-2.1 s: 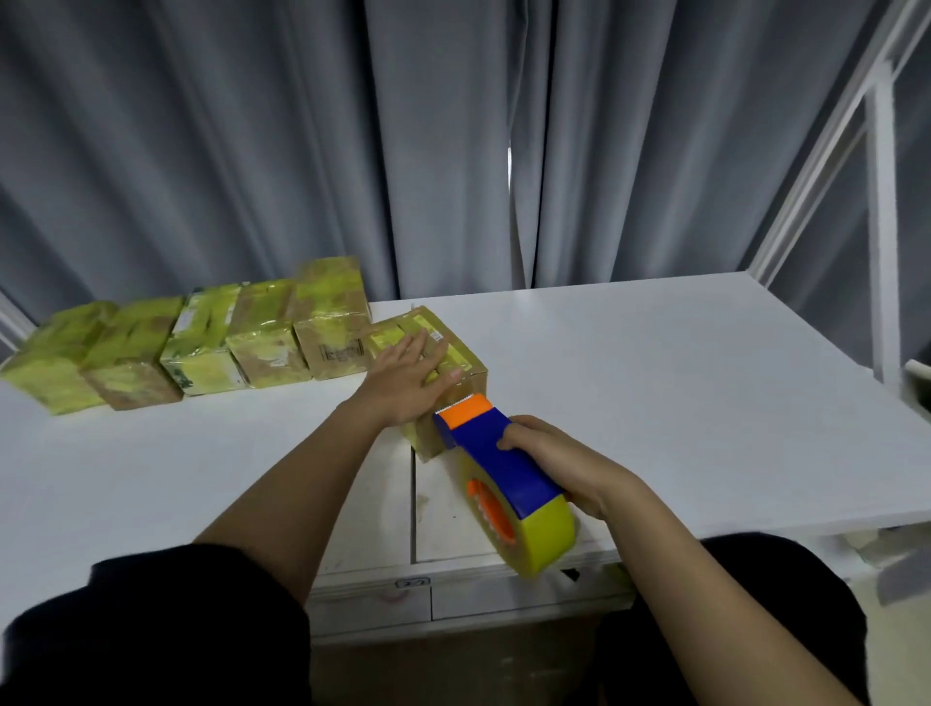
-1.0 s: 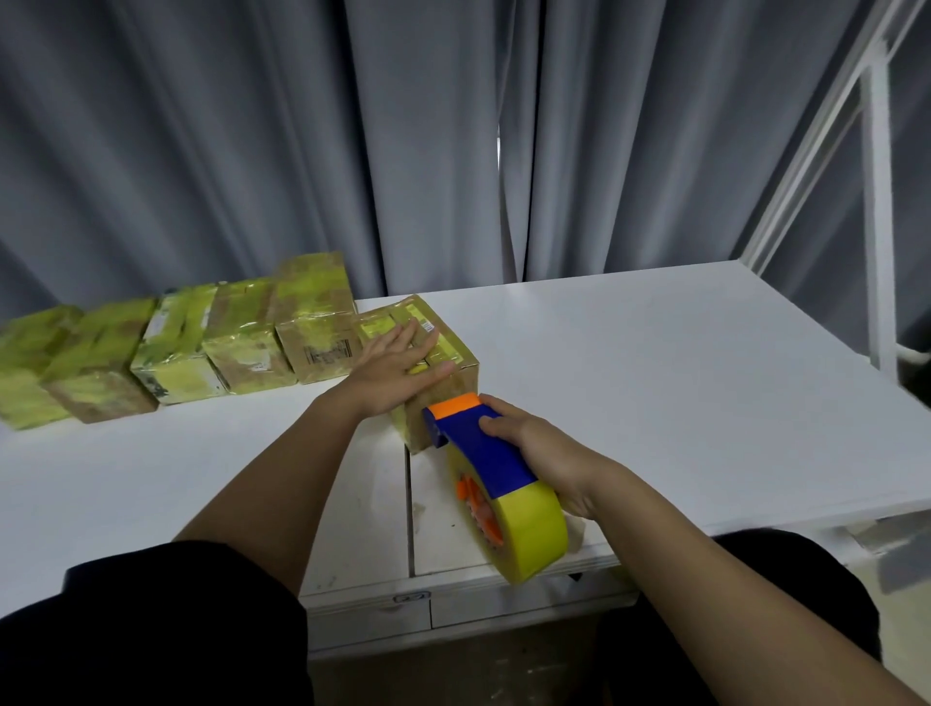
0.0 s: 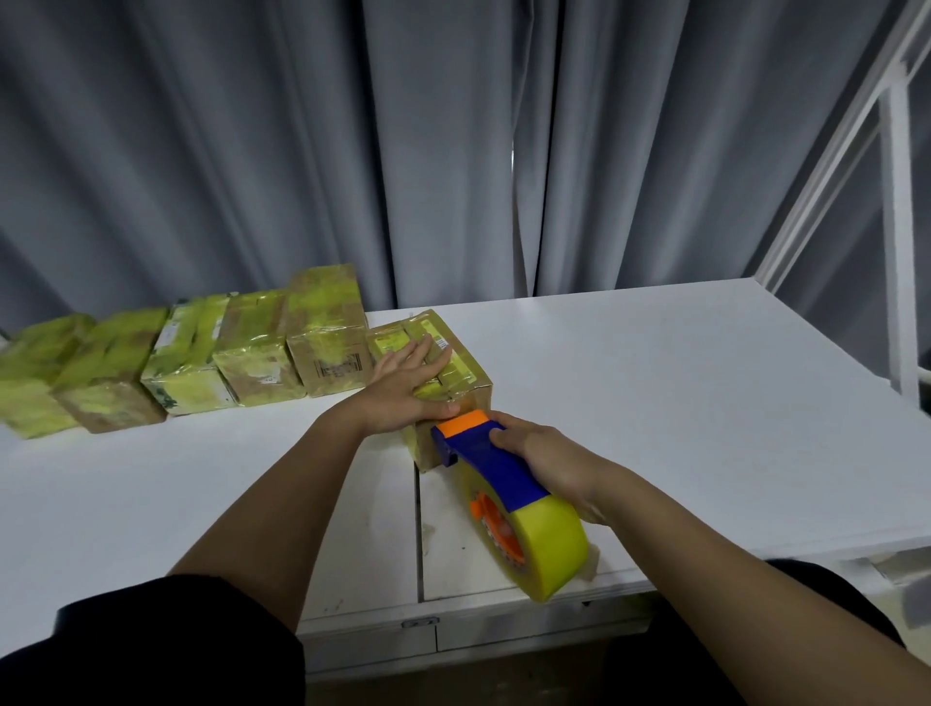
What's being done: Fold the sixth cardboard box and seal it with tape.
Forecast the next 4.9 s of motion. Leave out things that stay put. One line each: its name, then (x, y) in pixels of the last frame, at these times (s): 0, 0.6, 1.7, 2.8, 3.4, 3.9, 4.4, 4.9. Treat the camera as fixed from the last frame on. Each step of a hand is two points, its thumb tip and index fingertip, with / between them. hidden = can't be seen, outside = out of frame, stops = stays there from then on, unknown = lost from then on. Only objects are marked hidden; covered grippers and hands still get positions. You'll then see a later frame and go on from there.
cardboard box with yellow tape: (433, 381) (432, 381) (411, 384) (405, 385) (402, 391) (396, 416) (385, 427) (401, 415)
blue and orange tape dispenser: (511, 496) (508, 486) (526, 511) (538, 456) (565, 422) (560, 429) (560, 429) (561, 403)
left hand: (458, 405)/(453, 345) (458, 396)/(453, 343) (443, 394)/(428, 344) (443, 386)/(418, 339) (441, 378)/(416, 346) (421, 400)/(409, 371) (364, 388)/(321, 369) (463, 424)/(410, 421)
right hand: (484, 433)/(479, 421) (479, 421)/(476, 394) (491, 452)/(488, 423) (510, 425)/(510, 375) (522, 430)/(526, 397) (435, 396)/(469, 366) (447, 396)/(455, 381) (538, 424)/(559, 422)

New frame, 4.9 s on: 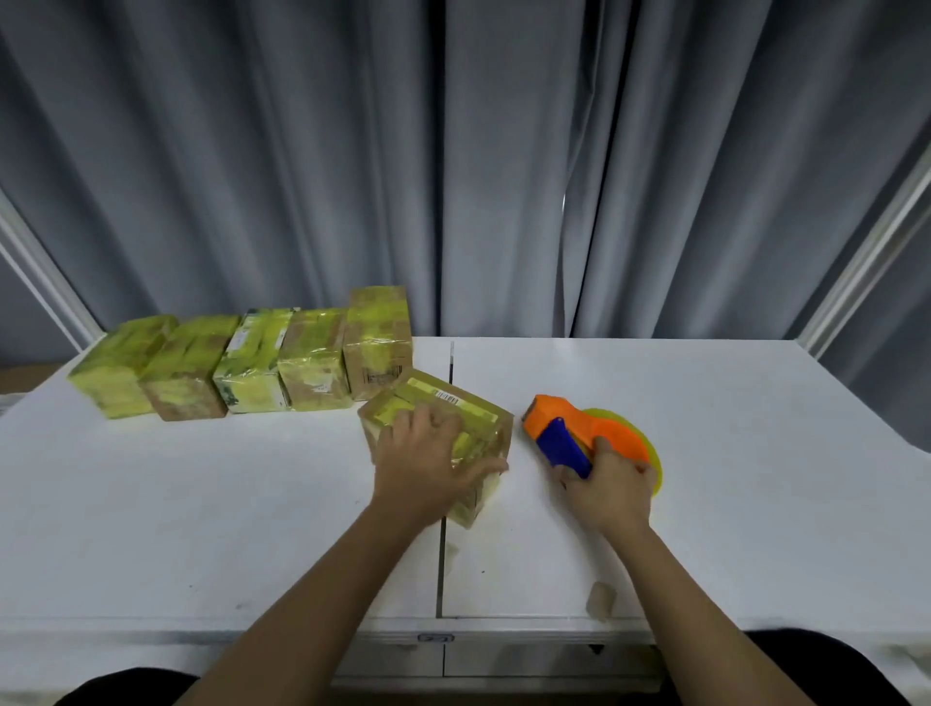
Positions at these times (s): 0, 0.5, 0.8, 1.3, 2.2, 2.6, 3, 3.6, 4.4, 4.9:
cardboard box with yellow tape: (441, 437) (468, 427) stops
blue and orange tape dispenser: (591, 444) (553, 415) (540, 426) (548, 459) (577, 468) (587, 491) (600, 483) (585, 443) (565, 430) (560, 427)
left hand: (497, 452)/(448, 444) (437, 432)/(453, 365) (460, 413)/(467, 404) (475, 355)/(480, 363) (413, 407)/(402, 422) (433, 390)/(418, 405) (454, 358)/(442, 375) (416, 400)/(408, 418) (413, 412)/(404, 427) (413, 415)/(407, 437)
right hand: (566, 462)/(586, 462) (542, 466)/(558, 420) (530, 478)/(549, 429) (539, 482)/(561, 426) (558, 441)/(570, 419) (589, 462)/(584, 437) (595, 452)/(583, 433) (553, 409)/(558, 394) (531, 402)/(537, 385) (527, 403)/(532, 385)

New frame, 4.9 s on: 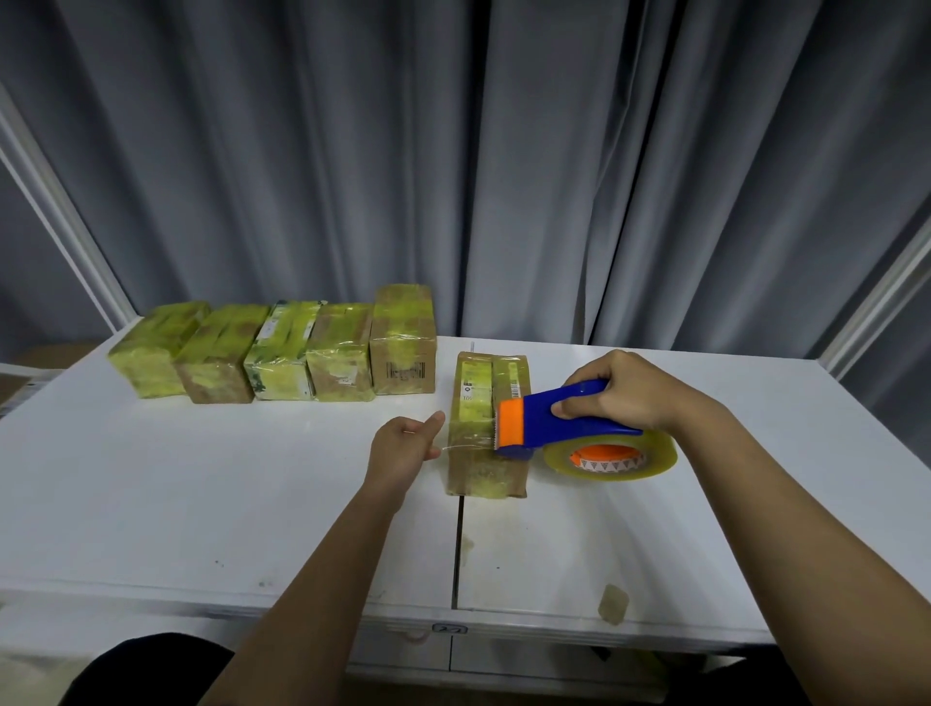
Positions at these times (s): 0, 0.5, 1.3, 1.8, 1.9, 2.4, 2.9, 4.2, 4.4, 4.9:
cardboard box with yellow tape: (487, 424) (492, 425) (498, 420) (507, 406) (508, 406) (511, 407) (513, 408) (519, 405) stops
blue and orange tape dispenser: (586, 428) (587, 434) (571, 451) (536, 457) (531, 457) (532, 462) (533, 461) (548, 460) (567, 478) (580, 494)
left hand: (438, 410)/(431, 432) (452, 426)/(465, 460) (480, 443)/(469, 406) (461, 418)/(467, 387) (462, 417)/(466, 388) (464, 447)/(468, 397) (468, 444)/(466, 395) (506, 472)/(478, 398) (517, 475)/(480, 394) (514, 463)/(491, 382)
right hand: (552, 404)/(556, 388) (553, 411)/(559, 395) (534, 397)/(545, 407) (539, 451)/(545, 435) (535, 460)/(535, 453) (535, 471)/(549, 449) (540, 464)/(544, 411) (537, 492)/(540, 414) (563, 509)/(567, 434) (577, 544)/(583, 456)

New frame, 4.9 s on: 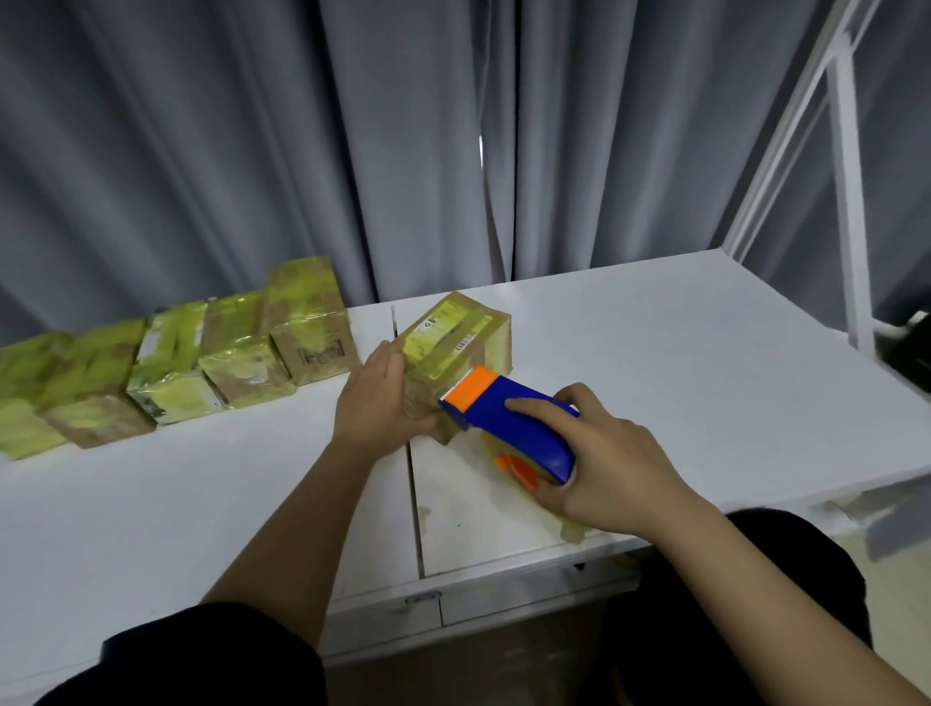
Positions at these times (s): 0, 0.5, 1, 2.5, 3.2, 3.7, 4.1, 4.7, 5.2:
cardboard box with yellow tape: (452, 360) (457, 358) (461, 357) (423, 378) (423, 385) (419, 385) (417, 384) (420, 381) (410, 400)
blue and orange tape dispenser: (515, 437) (515, 457) (528, 480) (544, 442) (556, 434) (542, 402) (522, 400) (534, 378) (562, 402)
left hand: (452, 421)/(410, 343) (452, 418)/(412, 347) (440, 400)/(413, 338) (464, 433)/(406, 396) (465, 380)/(418, 345) (455, 377)/(408, 342) (455, 377)/(410, 344) (464, 378)/(413, 343) (438, 381)/(395, 357)
right hand: (522, 486)/(510, 398) (513, 492)/(509, 412) (520, 509)/(506, 428) (534, 455)/(555, 420) (523, 415)/(562, 431) (504, 383)/(543, 388) (498, 373)/(533, 389) (522, 371)/(555, 386) (523, 409)/(564, 397)

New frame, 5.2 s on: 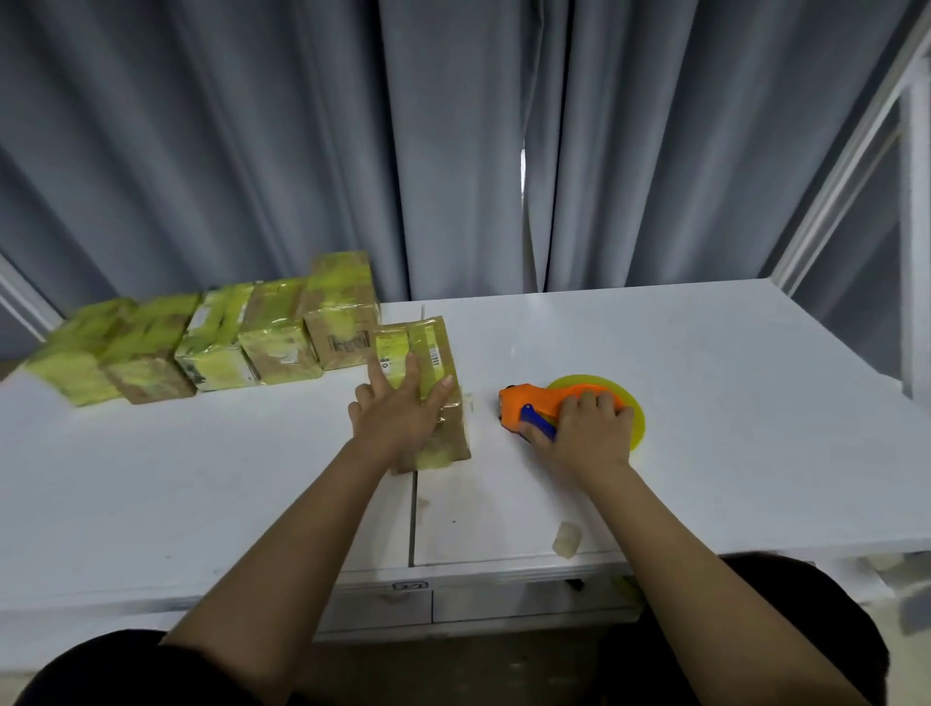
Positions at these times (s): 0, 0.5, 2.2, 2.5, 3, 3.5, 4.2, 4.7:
cardboard box with yellow tape: (420, 393) (413, 399) (413, 404) (399, 411) (399, 406) (405, 392) (403, 401) (380, 409)
left hand: (448, 378)/(413, 351) (427, 385)/(409, 356) (424, 371)/(397, 347) (357, 411)/(358, 395) (364, 417)/(355, 390) (389, 434)/(354, 394) (432, 440)/(370, 392) (341, 424)/(314, 371)
right hand: (532, 416)/(575, 410) (471, 402)/(473, 390) (485, 411)/(477, 395) (460, 419)/(446, 412) (459, 435)/(452, 406) (418, 413)/(407, 390) (431, 456)/(403, 382) (453, 384)/(457, 356)

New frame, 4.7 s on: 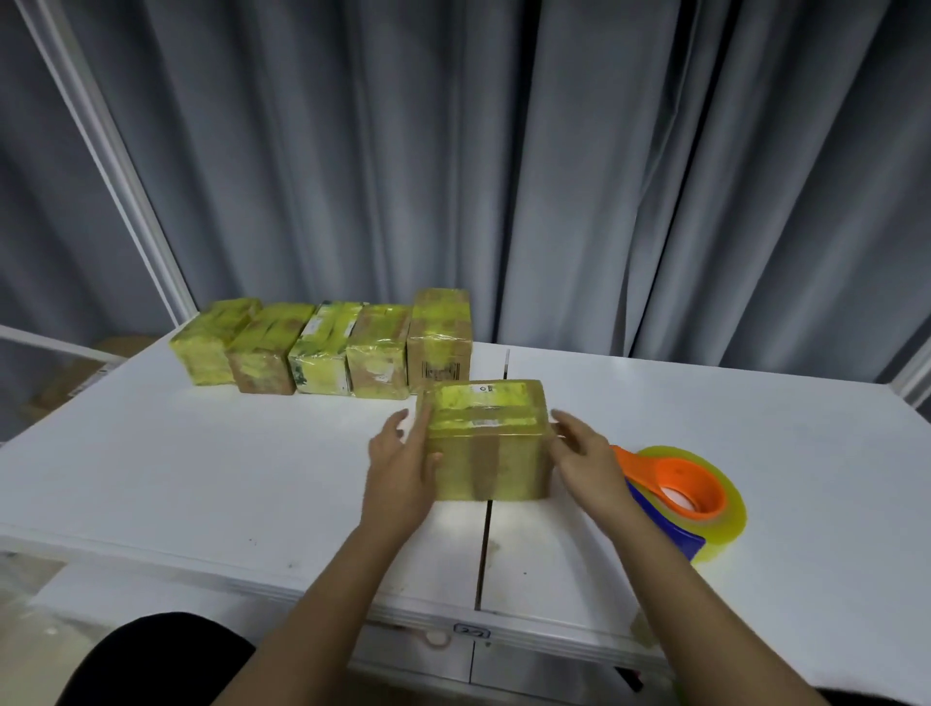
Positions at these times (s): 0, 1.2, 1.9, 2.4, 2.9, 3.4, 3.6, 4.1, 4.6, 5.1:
cardboard box with yellow tape: (487, 438) (551, 427) (565, 458) stops
blue and orange tape dispenser: (679, 499) (664, 441) (627, 452) (631, 468) (618, 447) (618, 459) (618, 462) (616, 482) (645, 467) (630, 479)
left hand: (433, 447)/(419, 391) (524, 384)/(535, 362) (586, 394)/(589, 397) (566, 393)/(566, 404) (522, 367)/(530, 329) (577, 370)/(574, 377) (583, 367)/(577, 374) (582, 375)/(577, 379) (544, 353)/(548, 363) (503, 370)/(508, 376)
right hand: (548, 430)/(553, 403) (648, 472)/(684, 435) (623, 484)/(649, 437) (630, 489)/(640, 450) (623, 468)/(634, 419) (619, 482)/(634, 429) (615, 483)/(628, 429) (613, 502)/(620, 463) (637, 471)/(663, 458) (609, 453)/(629, 450)

